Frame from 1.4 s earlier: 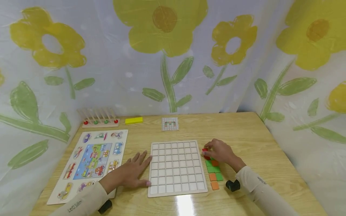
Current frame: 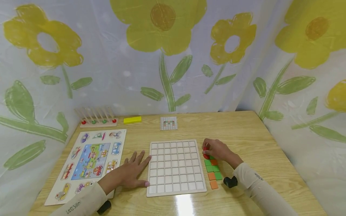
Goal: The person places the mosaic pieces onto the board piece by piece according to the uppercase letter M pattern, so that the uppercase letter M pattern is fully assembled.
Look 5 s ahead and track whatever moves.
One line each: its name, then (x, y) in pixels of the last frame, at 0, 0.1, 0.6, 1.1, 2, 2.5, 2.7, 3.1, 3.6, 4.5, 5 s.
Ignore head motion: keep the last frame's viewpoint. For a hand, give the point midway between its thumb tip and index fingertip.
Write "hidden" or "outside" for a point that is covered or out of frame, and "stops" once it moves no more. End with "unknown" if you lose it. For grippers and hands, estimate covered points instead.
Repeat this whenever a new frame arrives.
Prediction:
red quarter-circle mosaic piece: (207, 148) (206, 148) (203, 149) (199, 150) (194, 155) (189, 156) (186, 156) (179, 156) (172, 154) (163, 154) (161, 157)
right hand: (199, 150) (198, 150) (195, 149) (192, 150) (186, 158) (182, 158) (180, 157) (174, 156) (167, 155) (159, 155) (157, 157)

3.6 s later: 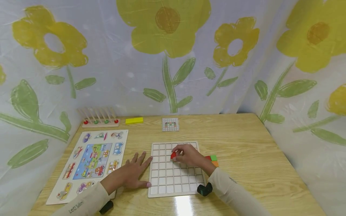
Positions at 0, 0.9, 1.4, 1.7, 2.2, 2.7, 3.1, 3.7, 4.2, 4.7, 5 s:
red quarter-circle mosaic piece: (174, 155) (165, 155) (163, 157) stops
right hand: (169, 156) (161, 155) (159, 158) (158, 158) (159, 159) (159, 159) (159, 159) (177, 151) (192, 153) (200, 151) (204, 151)

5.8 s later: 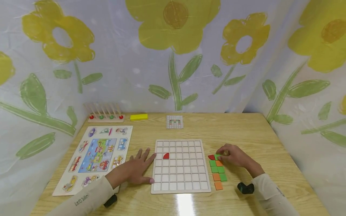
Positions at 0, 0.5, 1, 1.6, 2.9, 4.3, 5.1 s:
green square mosaic piece: (218, 157) (217, 157) (217, 157) (217, 155) (216, 148) (206, 148) (198, 149)
right hand: (212, 154) (211, 155) (210, 156) (210, 155) (209, 147) (199, 147) (193, 149)

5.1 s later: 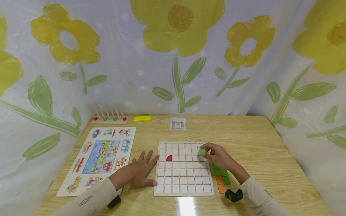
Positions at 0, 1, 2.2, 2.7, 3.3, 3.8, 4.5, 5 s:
green square mosaic piece: (202, 151) (194, 153) (188, 155) (184, 157) (181, 157) (180, 158) (178, 157) (176, 157)
right hand: (196, 151) (189, 153) (182, 156) (179, 157) (177, 157) (176, 157) (174, 157) (172, 157)

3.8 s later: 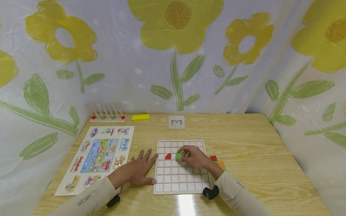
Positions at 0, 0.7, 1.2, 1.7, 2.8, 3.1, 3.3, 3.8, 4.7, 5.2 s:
right hand: (174, 156) (172, 156) (171, 155) (170, 155) (172, 152) (178, 150) (185, 149) (202, 153) (215, 160) (215, 160)

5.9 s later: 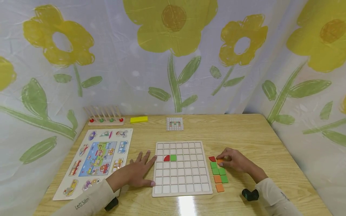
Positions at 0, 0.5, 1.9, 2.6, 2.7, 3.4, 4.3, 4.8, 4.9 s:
orange square mosaic piece: (220, 161) (220, 160) (216, 157) (214, 156) (212, 156) (206, 154) (200, 155) (195, 154) (194, 154)
right hand: (213, 161) (212, 161) (208, 157) (206, 156) (206, 155) (201, 154) (195, 154) (191, 154) (190, 154)

